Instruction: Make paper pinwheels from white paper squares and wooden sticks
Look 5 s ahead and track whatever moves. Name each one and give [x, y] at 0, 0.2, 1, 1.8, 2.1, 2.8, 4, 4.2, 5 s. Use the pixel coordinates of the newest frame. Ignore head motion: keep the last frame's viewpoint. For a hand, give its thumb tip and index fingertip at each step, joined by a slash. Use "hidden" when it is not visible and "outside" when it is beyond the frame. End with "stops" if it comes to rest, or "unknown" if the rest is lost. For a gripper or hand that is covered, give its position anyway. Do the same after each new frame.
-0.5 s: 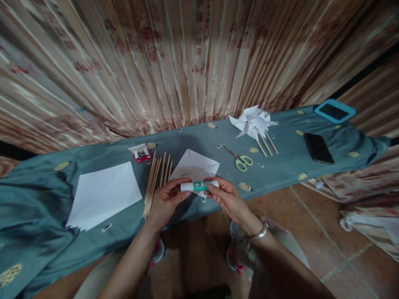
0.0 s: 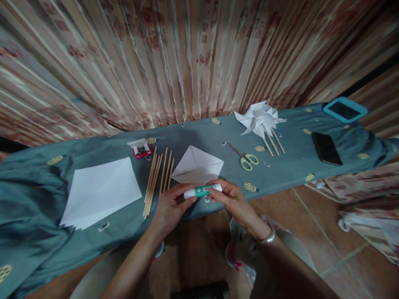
green and white glue stick: [204, 191] [199, 195] [190, 188] [202, 195] stops
white glue stick cap: [190, 194] [184, 198] [176, 193] hidden hidden hidden hidden hidden hidden
left hand: [198, 198]/[199, 188] [194, 200]/[195, 189] [186, 193]/[185, 184] [199, 201]/[202, 185] [209, 204]/[207, 184] [209, 202]/[206, 184] [210, 203]/[205, 185] [209, 202]/[204, 184] [204, 198]/[203, 187]
right hand: [207, 191]/[206, 187] [209, 192]/[205, 188] [232, 177]/[229, 168] [221, 166]/[217, 155] [209, 160]/[210, 149] [211, 156]/[210, 149] [214, 160]/[213, 158] [214, 160]/[212, 159] [216, 163]/[215, 152]

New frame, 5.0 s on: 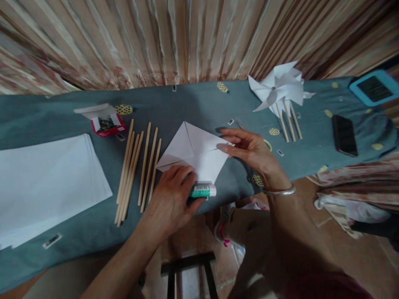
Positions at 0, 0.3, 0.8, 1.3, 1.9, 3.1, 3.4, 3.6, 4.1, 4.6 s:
green and white glue stick: [201, 191] [202, 191] [202, 192] [202, 191] [198, 191] [218, 179] [226, 153] [224, 152] [212, 165] [212, 149]
white glue stick cap: hidden hidden hidden hidden hidden [185, 190] [203, 199] [192, 191] hidden hidden
left hand: [202, 196]/[200, 182] [203, 197]/[201, 182] [203, 199]/[201, 179] [202, 199]/[201, 179] [189, 195]/[193, 179] [196, 198]/[196, 177] [217, 200]/[220, 196] [213, 191]/[211, 178] [209, 181]/[199, 160] [201, 196]/[216, 187]
right hand: [221, 150]/[219, 133] [220, 151]/[217, 130] [216, 157]/[213, 134] [215, 154]/[214, 132] [230, 138]/[230, 129] [223, 192]/[216, 173] [234, 163]/[228, 147] [233, 159]/[227, 146] [228, 171]/[220, 153] [222, 153]/[219, 136]

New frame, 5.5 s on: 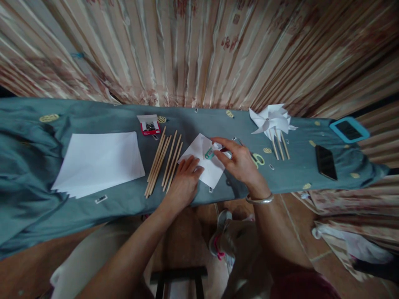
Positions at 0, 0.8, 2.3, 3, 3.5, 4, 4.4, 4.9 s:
right hand: [217, 152]/[209, 141] [213, 151]/[211, 145] [217, 154]/[206, 148] [213, 156]/[202, 153] [213, 151]/[208, 144] [220, 149]/[215, 140] [213, 151]/[208, 143] [224, 143]/[226, 143]

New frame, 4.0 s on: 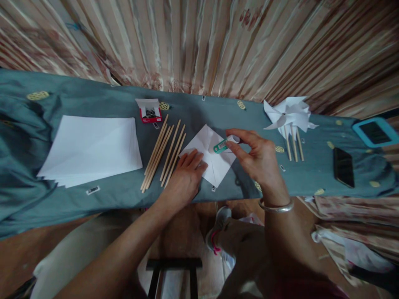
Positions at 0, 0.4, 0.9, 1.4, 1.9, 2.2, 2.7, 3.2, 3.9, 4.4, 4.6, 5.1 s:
green and white glue stick: [223, 145] [217, 149] [226, 145] [241, 143] [218, 155] [215, 155] [206, 154] [188, 160] [155, 156] [140, 156] stops
white glue stick cap: hidden hidden hidden [194, 160] [193, 159] [193, 158] [187, 151] [173, 144] [151, 134] [145, 138] [147, 139] [148, 141]
left hand: [197, 175]/[207, 168] [196, 175]/[207, 168] [197, 174]/[207, 168] [195, 147]/[206, 148] [193, 150]/[201, 141] [192, 150]/[200, 142] [182, 149]/[186, 135] [177, 139]/[175, 133] [162, 142]/[159, 138] [147, 144]/[144, 137] [148, 146]/[145, 138] [183, 163]/[183, 149]
right hand: [229, 143]/[224, 133] [220, 146]/[215, 136] [234, 137]/[236, 138] [252, 137]/[246, 136] [230, 151]/[227, 147] [225, 154]/[224, 149] [218, 160]/[218, 151] [197, 172]/[195, 160] [206, 158]/[202, 152] [222, 184]/[219, 163] [219, 186]/[217, 166] [221, 185]/[218, 167]

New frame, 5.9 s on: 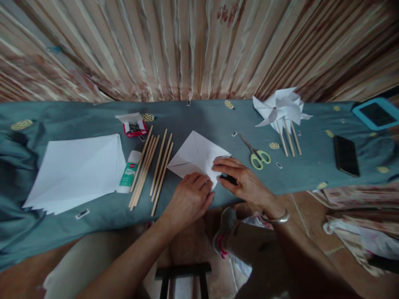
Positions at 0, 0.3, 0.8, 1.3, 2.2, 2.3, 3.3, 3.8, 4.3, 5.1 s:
left hand: [212, 193]/[212, 188] [209, 187]/[209, 188] [205, 183]/[208, 182] [206, 187]/[207, 183] [204, 185]/[208, 176] stops
right hand: [220, 179]/[210, 171] [217, 188]/[209, 172] [215, 181]/[209, 182] [214, 177]/[214, 178] [209, 165]/[207, 161] [208, 165]/[207, 161] [208, 164]/[206, 162] [207, 165]/[206, 163] [208, 166]/[201, 162] [216, 154]/[212, 141]

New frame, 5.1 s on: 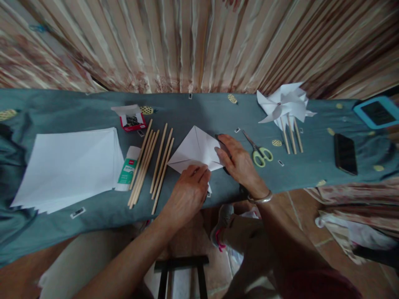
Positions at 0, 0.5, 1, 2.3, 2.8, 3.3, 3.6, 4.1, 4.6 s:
white paper square with diagonal cuts: [198, 154] [199, 154] [208, 149] [203, 155] [202, 154] [202, 153] [202, 153] [202, 154] [203, 159]
left hand: [207, 184]/[211, 174] [206, 184]/[212, 172] [199, 180]/[202, 160] [200, 174]/[206, 165] [200, 174]/[206, 166] [201, 173]/[208, 166] [200, 173]/[207, 165] [194, 167]/[200, 158] [186, 163]/[193, 154]
right hand: [218, 150]/[215, 137] [222, 146]/[221, 136] [235, 147]/[234, 140] [223, 171]/[217, 169] [219, 163]/[212, 162] [215, 161]/[209, 160] [215, 160]/[210, 158] [220, 150]/[221, 135] [221, 157]/[220, 146]

